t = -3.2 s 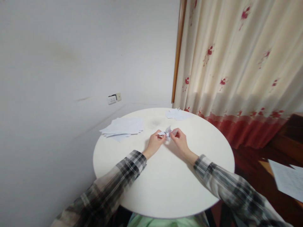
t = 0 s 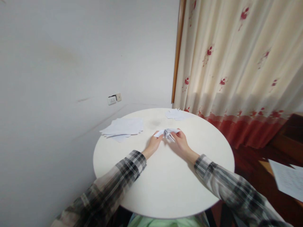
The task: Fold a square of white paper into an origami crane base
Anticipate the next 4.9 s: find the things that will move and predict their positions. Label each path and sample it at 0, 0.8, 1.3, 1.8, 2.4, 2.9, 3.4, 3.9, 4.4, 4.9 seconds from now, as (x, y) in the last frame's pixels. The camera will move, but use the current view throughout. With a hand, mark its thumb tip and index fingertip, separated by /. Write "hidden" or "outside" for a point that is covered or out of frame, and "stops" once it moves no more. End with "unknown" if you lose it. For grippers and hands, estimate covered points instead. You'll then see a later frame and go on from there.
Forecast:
folded white origami paper: (168, 133) (166, 135) (166, 135) (168, 132) (171, 131) (169, 138) (172, 142) (172, 148) (173, 150) (169, 143)
left hand: (164, 135)/(164, 132) (166, 137)/(166, 133) (165, 135)/(164, 132) (163, 132)/(163, 131) (163, 135)/(160, 135) (168, 137)/(171, 138) (165, 134)/(167, 137) (162, 133)/(163, 133) (161, 133)/(163, 134) (167, 137)/(165, 137)
right hand: (172, 132)/(172, 133) (174, 132)/(179, 130) (166, 141)/(166, 132) (170, 134)/(169, 132) (176, 131)/(177, 127) (172, 133)/(172, 131) (171, 135)/(170, 132) (169, 142)/(165, 139) (169, 144)/(165, 141) (169, 135)/(170, 133)

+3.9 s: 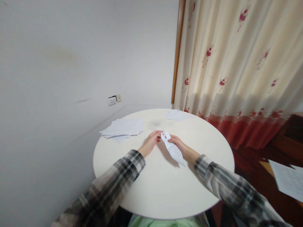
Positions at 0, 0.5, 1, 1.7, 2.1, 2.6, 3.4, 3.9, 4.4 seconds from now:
folded white origami paper: (172, 148) (172, 150) (169, 143) (165, 141) (163, 139) (163, 137) (163, 137) (167, 136) (167, 134)
left hand: (161, 133)/(163, 133) (161, 133)/(162, 133) (166, 137)/(165, 136) (168, 137)/(168, 136) (165, 134)/(166, 136) (165, 133)/(166, 134) (164, 133)/(159, 134) (166, 137)/(164, 130) (164, 137)/(165, 131)
right hand: (169, 142)/(164, 139) (168, 144)/(164, 141) (169, 135)/(169, 133) (169, 134)/(170, 133) (168, 134)/(169, 132) (167, 136)/(168, 134) (168, 135)/(171, 135) (170, 133)/(172, 137) (170, 133)/(170, 136)

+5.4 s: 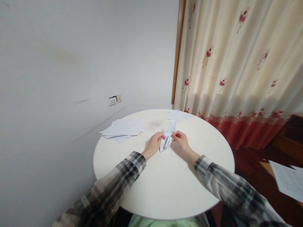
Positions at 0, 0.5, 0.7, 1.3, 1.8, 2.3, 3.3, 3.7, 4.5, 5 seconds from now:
left hand: (160, 138)/(165, 139) (163, 136)/(166, 134) (163, 136)/(166, 134) (161, 135)/(166, 133) (168, 140)/(168, 141) (166, 138)/(166, 140) (164, 135)/(165, 135) (163, 135)/(163, 131) (165, 135)/(167, 135) (163, 136)/(162, 133)

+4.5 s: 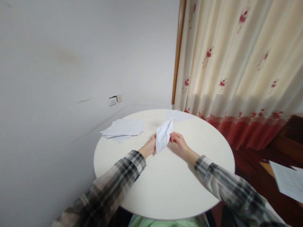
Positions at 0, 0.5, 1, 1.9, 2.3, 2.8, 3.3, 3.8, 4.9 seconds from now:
folded white origami paper: (164, 136) (162, 136) (166, 136) (168, 131) (168, 131) (169, 130) (169, 131) (171, 131) (167, 130)
left hand: (165, 134)/(167, 135) (162, 136)/(162, 133) (161, 133)/(162, 134) (165, 136)/(166, 130) (165, 136)/(166, 129) (165, 136)/(167, 131) (164, 134)/(165, 134) (166, 138)/(168, 137) (159, 132)/(159, 130)
right hand: (171, 134)/(171, 140) (172, 133)/(173, 137) (170, 134)/(173, 138) (169, 134)/(170, 136) (169, 134)/(169, 137) (169, 134)/(169, 137) (171, 133)/(171, 135) (173, 133)/(173, 134) (169, 137)/(169, 133)

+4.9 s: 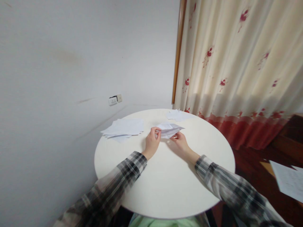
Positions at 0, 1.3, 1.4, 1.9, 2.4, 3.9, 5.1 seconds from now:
left hand: (160, 132)/(160, 130) (164, 136)/(163, 136) (164, 135)/(163, 136) (163, 137)/(163, 137) (165, 136)/(164, 135) (162, 133)/(164, 132) (162, 137)/(164, 134)

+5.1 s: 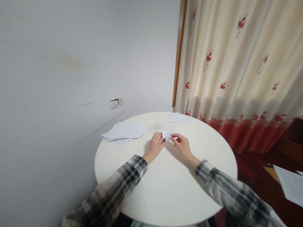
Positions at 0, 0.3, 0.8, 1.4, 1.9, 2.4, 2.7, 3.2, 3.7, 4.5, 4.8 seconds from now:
folded white origami paper: (167, 136) (167, 136) (170, 135) (172, 134) (173, 133) (172, 136) (172, 135) (169, 134) (169, 134) (165, 133) (162, 132)
left hand: (163, 141)/(165, 137) (164, 141)/(165, 140) (166, 143)/(169, 143) (165, 140)/(167, 141) (165, 139)/(165, 133) (167, 135)/(170, 133) (166, 136)/(170, 135) (161, 137)/(165, 134) (165, 140)/(161, 128) (158, 136)/(159, 131) (160, 137)/(160, 136)
right hand: (171, 137)/(170, 137) (171, 139)/(170, 136) (174, 138)/(169, 136) (178, 135)/(174, 132) (181, 134)/(178, 130) (175, 136)/(173, 132) (176, 136)/(173, 131) (182, 134)/(180, 128) (180, 134)/(177, 129) (178, 135)/(176, 128) (175, 137)/(177, 126)

